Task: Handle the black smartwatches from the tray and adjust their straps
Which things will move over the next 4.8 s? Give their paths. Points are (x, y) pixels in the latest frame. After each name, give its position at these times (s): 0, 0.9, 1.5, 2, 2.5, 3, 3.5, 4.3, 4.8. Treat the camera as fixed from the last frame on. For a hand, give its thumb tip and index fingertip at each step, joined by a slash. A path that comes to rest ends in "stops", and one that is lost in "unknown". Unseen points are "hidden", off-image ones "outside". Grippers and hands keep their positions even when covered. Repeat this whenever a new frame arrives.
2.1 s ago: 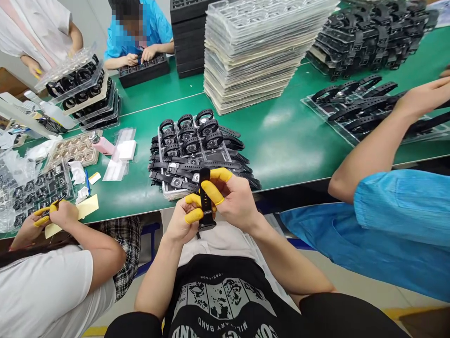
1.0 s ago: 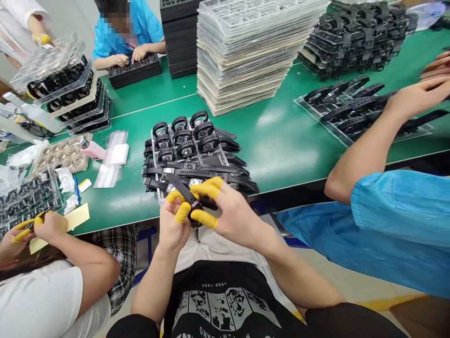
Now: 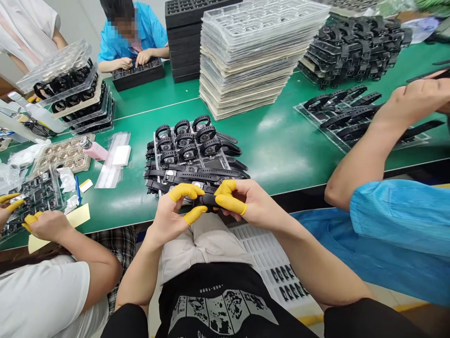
black smartwatch: (206, 201) (213, 199) (216, 162) stops
black smartwatch: hidden hidden (218, 181) (197, 187) (178, 219) (185, 220) (183, 217) (192, 215) (194, 211)
left hand: (206, 209)/(200, 199) (214, 197)/(211, 181) (171, 171)/(179, 169) (163, 174)/(158, 169) (164, 205)/(176, 196) (178, 215)/(183, 205) (178, 209)/(183, 206) (190, 219)/(191, 204) (193, 223)/(192, 213)
right hand: (208, 203)/(223, 207) (204, 187)/(223, 189) (220, 155)/(223, 156) (224, 181)/(220, 179) (179, 232)/(188, 239) (180, 221)/(193, 229) (185, 201)/(186, 198) (182, 188)/(183, 188) (179, 182)/(184, 182)

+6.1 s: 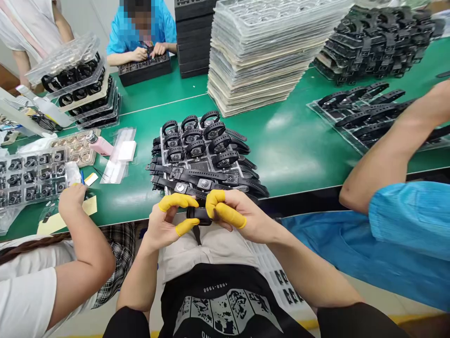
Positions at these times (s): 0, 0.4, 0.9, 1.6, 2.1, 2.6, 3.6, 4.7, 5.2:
black smartwatch: (199, 214) (201, 207) (209, 208) (210, 205) (207, 185) (196, 167) (202, 164) stops
black smartwatch: (177, 174) (177, 174) (177, 174) (177, 174) hidden hidden (178, 176) (189, 212) (194, 209)
left hand: (200, 225)/(187, 207) (198, 218)/(190, 197) (202, 213)/(198, 202) (210, 212)/(207, 195) (201, 190)/(193, 174) (198, 173)/(192, 157) (153, 174)/(160, 171) (181, 199)/(186, 190) (188, 203)/(193, 195)
right hand: (205, 214)/(212, 220) (204, 214)/(219, 217) (204, 212)/(220, 212) (203, 210)/(219, 209) (197, 183)/(208, 182) (190, 162)/(199, 162) (200, 174)/(202, 173) (186, 216)/(200, 219) (190, 213)/(198, 211)

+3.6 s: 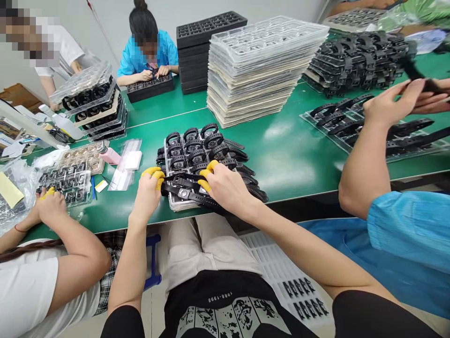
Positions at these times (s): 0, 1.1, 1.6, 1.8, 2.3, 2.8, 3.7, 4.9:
black smartwatch: (181, 182) (193, 214) (196, 211) (196, 211) (195, 219) (206, 210) (193, 200) (201, 211)
left hand: (159, 180)/(165, 178) (185, 200)/(190, 193) (191, 204)/(196, 198) (197, 209)/(199, 203) (196, 211)/(198, 214) (206, 217)/(201, 207) (190, 202)/(188, 196) (204, 223)/(195, 208)
right hand: (202, 179)/(204, 179) (190, 216)/(202, 220) (193, 213)/(201, 214) (195, 212)/(201, 214) (194, 208)/(196, 206) (194, 188)/(197, 188) (192, 209)/(188, 191) (208, 216)/(216, 218)

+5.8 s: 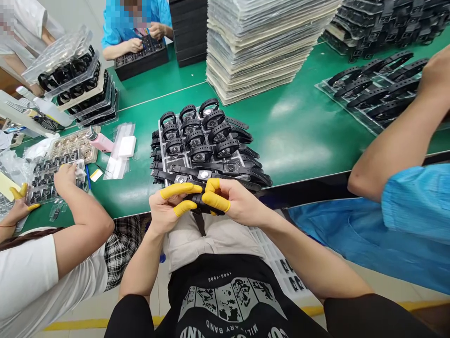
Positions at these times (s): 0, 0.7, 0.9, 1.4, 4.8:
black smartwatch: (204, 200) (187, 176) (167, 155) (175, 164) (175, 164)
black smartwatch: (230, 169) (230, 169) (230, 169) hidden (208, 257)
left hand: (197, 207)/(192, 189) (177, 179)/(181, 169) (161, 162)/(160, 152) (174, 165)/(178, 159) (211, 239)/(207, 229)
right hand: (196, 203)/(212, 203) (194, 162)/(191, 165) (193, 171)/(186, 171) (232, 161)/(227, 161) unknown

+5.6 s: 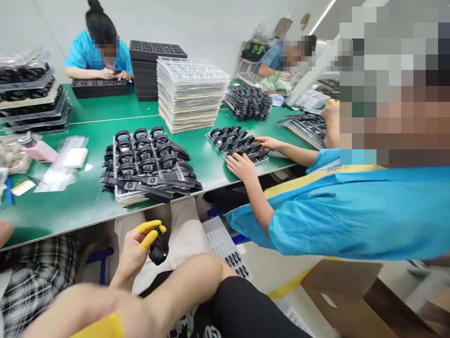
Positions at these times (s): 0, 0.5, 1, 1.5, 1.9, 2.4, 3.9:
black smartwatch: (158, 248) (151, 230) (150, 212) (146, 209) (149, 205) (146, 213) (140, 208)
left hand: (158, 231)/(159, 225) (149, 214)/(152, 203) (144, 199)/(151, 196) (146, 196)/(152, 196) (149, 201)/(150, 197) (144, 200)/(152, 205) (134, 207)/(142, 210)
right hand: (209, 198)/(211, 181) (155, 218)/(158, 222) (152, 205)/(157, 212) (149, 197)/(150, 201) (149, 194)/(154, 201) (150, 198)/(148, 198) (136, 187)/(137, 180)

